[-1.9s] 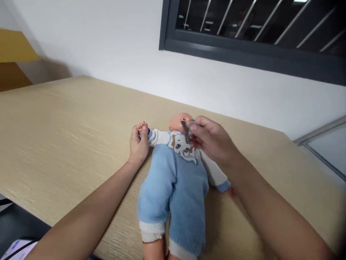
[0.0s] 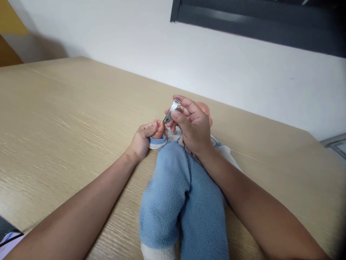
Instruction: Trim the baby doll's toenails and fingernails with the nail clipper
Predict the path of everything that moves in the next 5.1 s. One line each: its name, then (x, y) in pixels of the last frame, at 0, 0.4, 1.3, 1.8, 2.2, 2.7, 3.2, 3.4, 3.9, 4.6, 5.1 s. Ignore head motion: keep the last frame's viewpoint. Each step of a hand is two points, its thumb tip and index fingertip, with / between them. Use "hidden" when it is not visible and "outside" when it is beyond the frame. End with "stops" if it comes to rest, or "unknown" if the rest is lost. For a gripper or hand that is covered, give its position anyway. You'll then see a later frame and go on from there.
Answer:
silver nail clipper: (171, 112) (170, 113) (172, 112) (171, 112) (172, 113) (172, 113) (172, 114) (172, 114) (173, 115) (177, 127) (179, 132)
left hand: (160, 118)/(164, 131) (160, 118)/(164, 131) (161, 118)/(164, 131) (162, 118)/(164, 132) (162, 118)/(164, 131) (168, 120)/(169, 132) (168, 121)/(169, 133) (168, 121)/(169, 133) (169, 122)/(167, 134) (168, 121)/(168, 119) (173, 124)/(167, 113)
right hand: (171, 112)/(175, 97) (169, 111)/(173, 99) (173, 108)/(174, 98) (171, 110)/(173, 100) (172, 108)/(174, 99) (171, 110)/(170, 98) (171, 111)/(168, 99) (172, 111)/(168, 100) (172, 112)/(170, 102) (175, 136)/(181, 113) (179, 142)/(182, 125)

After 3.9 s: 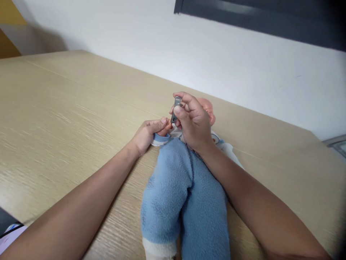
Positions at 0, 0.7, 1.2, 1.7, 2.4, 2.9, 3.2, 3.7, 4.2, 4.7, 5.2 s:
silver nail clipper: (176, 110) (180, 122) (182, 128) stops
left hand: (171, 117)/(168, 130) (170, 116)/(170, 115) (175, 120)/(169, 109) (175, 120)/(168, 108) (176, 120)/(168, 107) (176, 118)/(170, 105) (175, 119)/(170, 105) (175, 121)/(169, 106) stops
right hand: (175, 107)/(172, 97) (177, 132)/(184, 108) (181, 139)/(185, 120) (179, 137)/(183, 121) (180, 141)/(180, 129) (179, 138)/(184, 123) (178, 139)/(183, 125) (179, 139)/(181, 127) (179, 137)/(179, 124) stops

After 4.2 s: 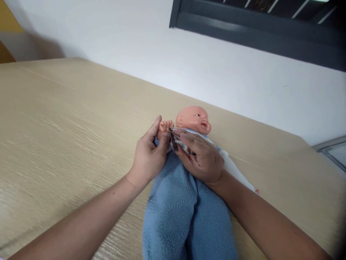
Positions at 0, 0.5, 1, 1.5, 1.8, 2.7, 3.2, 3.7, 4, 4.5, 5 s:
right hand: (175, 146)/(175, 134) (176, 145)/(176, 134) (175, 144)/(177, 134) (175, 145)/(176, 135) (176, 145)/(177, 136) (175, 147)/(175, 137) (174, 147)/(175, 137) (174, 147)/(174, 138) stops

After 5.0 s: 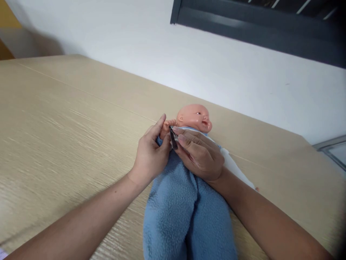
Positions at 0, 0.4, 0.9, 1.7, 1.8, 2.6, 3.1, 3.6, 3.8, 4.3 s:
baby doll in blue and white outfit: (192, 186) (192, 186) (192, 186) (192, 186) (192, 186) (192, 187) (190, 189) (177, 186) (185, 196) (188, 200)
silver nail clipper: (174, 137) (174, 137) (177, 138) (176, 139) (176, 139) (176, 140) (248, 120) (318, 178) (317, 171) outside
left hand: (171, 131)/(168, 113) (172, 131)/(167, 114) (172, 131)/(171, 116) (170, 133)/(177, 123) (170, 133)/(176, 123) (171, 135)/(175, 123) (153, 126)/(151, 117) (136, 131)/(134, 125) (222, 178)/(226, 160) (257, 176)/(258, 175)
right hand: (175, 145)/(175, 139) (174, 145)/(176, 139) (177, 147)/(181, 135) (178, 149)/(176, 138) (178, 149)/(176, 138) (178, 149)/(178, 140) (227, 133)/(278, 113) (328, 178)/(333, 175) (330, 174)/(335, 171) outside

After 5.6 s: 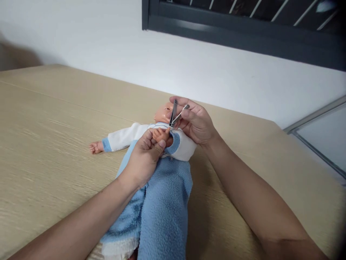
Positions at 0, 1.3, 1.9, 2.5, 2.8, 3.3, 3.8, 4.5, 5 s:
baby doll in blue and white outfit: (158, 177) (155, 176) (152, 176) (152, 176) (152, 177) (152, 176) (152, 176) (157, 184) (159, 189)
silver nail clipper: (175, 114) (168, 109) (163, 114) (162, 117) (163, 116) (163, 117) (163, 117) (185, 125) (183, 130)
left hand: (174, 138)/(163, 139) (165, 134)/(157, 140) (165, 137)/(162, 135) (164, 137)/(161, 137) (164, 137)/(162, 137) (164, 137)/(161, 137) (164, 136)/(161, 137) (185, 152)/(181, 157) (188, 157)/(183, 159)
right hand: (181, 108)/(171, 99) (170, 108)/(162, 93) (167, 111)/(154, 99) (166, 115)/(153, 104) (166, 114)/(154, 103) (165, 115)/(156, 105) (166, 115)/(156, 105) (182, 115)/(178, 106) (178, 116)/(174, 110)

